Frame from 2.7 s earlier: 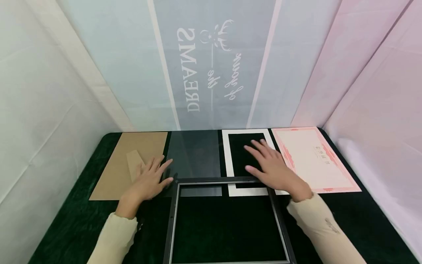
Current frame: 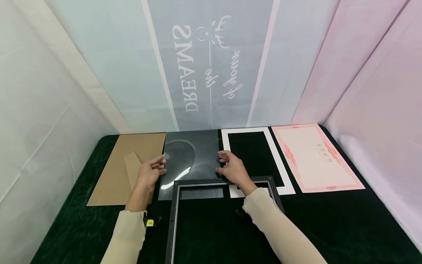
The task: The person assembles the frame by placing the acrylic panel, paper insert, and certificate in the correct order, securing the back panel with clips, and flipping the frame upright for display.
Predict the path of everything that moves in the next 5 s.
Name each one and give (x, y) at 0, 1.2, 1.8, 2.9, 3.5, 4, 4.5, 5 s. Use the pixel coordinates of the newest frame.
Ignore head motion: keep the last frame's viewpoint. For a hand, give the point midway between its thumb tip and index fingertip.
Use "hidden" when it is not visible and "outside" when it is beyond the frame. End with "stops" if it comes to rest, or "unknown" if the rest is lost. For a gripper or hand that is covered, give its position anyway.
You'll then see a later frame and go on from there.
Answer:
clear acrylic panel: (191, 162) (190, 156) (182, 148) (188, 143) (188, 140) (193, 142) (201, 147) (211, 151)
left hand: (166, 163) (161, 158) (152, 152) (157, 149) (161, 150) (166, 152) (173, 157) (183, 163)
right hand: (220, 162) (222, 158) (222, 159) (221, 150) (224, 148) (230, 150) (239, 155) (250, 156)

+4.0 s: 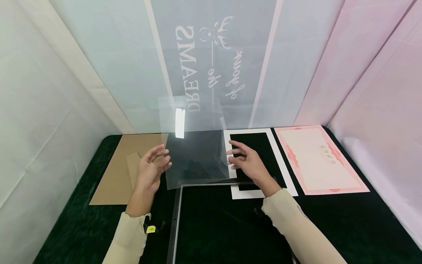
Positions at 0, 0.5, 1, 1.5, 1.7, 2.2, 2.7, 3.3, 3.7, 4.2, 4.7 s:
clear acrylic panel: (195, 142) (203, 147) (213, 151) (214, 153) (213, 156) (212, 164) (212, 174) (215, 173) (216, 176) (217, 174) (216, 170)
left hand: (168, 152) (175, 156) (185, 163) (186, 161) (183, 159) (174, 156) (159, 149) (167, 152) (173, 157) (175, 157) (171, 154)
right hand: (232, 150) (241, 155) (252, 156) (252, 158) (252, 159) (253, 163) (252, 168) (256, 165) (259, 162) (261, 160) (262, 159)

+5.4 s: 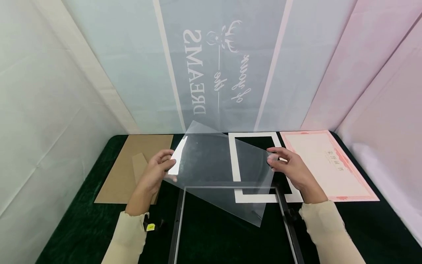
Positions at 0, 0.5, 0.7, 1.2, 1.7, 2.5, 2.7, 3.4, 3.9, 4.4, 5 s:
clear acrylic panel: (222, 171) (221, 175) (222, 177) (230, 187) (229, 195) (232, 213) (234, 214) (232, 220) (233, 224) stops
left hand: (178, 158) (180, 158) (183, 158) (187, 167) (186, 171) (189, 180) (190, 181) (188, 186) (188, 189) (189, 190) (197, 198)
right hand: (273, 155) (272, 158) (272, 157) (278, 158) (276, 166) (276, 181) (277, 181) (275, 186) (277, 188) (276, 190) (274, 192)

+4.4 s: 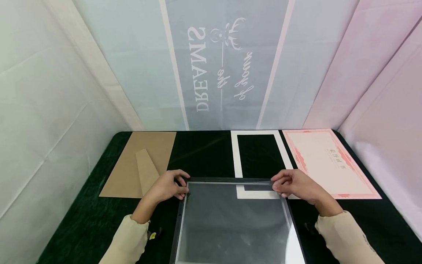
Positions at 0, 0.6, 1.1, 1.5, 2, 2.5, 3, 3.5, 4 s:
clear acrylic panel: (235, 221) (235, 221) (235, 221) (234, 221) (234, 221) (234, 219) (233, 218) (230, 205) (230, 205)
black picture frame: (235, 221) (235, 221) (235, 221) (235, 221) (235, 220) (234, 219) (233, 218) (230, 205) (230, 206)
left hand: (191, 186) (200, 193) (210, 218) (206, 208) (189, 188) (189, 190) (188, 194) (191, 174) (188, 182)

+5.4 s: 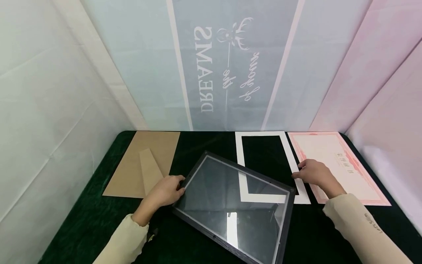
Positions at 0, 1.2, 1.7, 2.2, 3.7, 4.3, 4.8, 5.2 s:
clear acrylic panel: (237, 204) (236, 199) (233, 198) (240, 197) stops
black picture frame: (237, 204) (236, 199) (233, 198) (240, 197) stops
white paper mat border: (269, 164) (313, 161) hidden hidden (257, 172) (250, 180) (244, 187) (241, 190)
left hand: (187, 187) (186, 182) (184, 181) (192, 175) (189, 173) (189, 149) (195, 160) (196, 163)
right hand: (301, 175) (353, 159) unknown

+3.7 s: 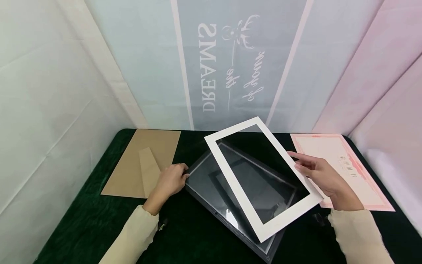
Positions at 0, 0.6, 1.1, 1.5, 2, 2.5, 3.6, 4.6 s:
white paper mat border: (260, 174) (253, 182) (246, 190) (244, 193) (242, 199) (238, 188) (237, 184) (244, 189)
left hand: (190, 174) (190, 149) (197, 161) (198, 164) (198, 169) (192, 163) (192, 165) (197, 171)
right hand: (296, 159) (287, 164) (279, 169) (276, 171) (273, 174) (278, 170) (288, 169) (294, 178)

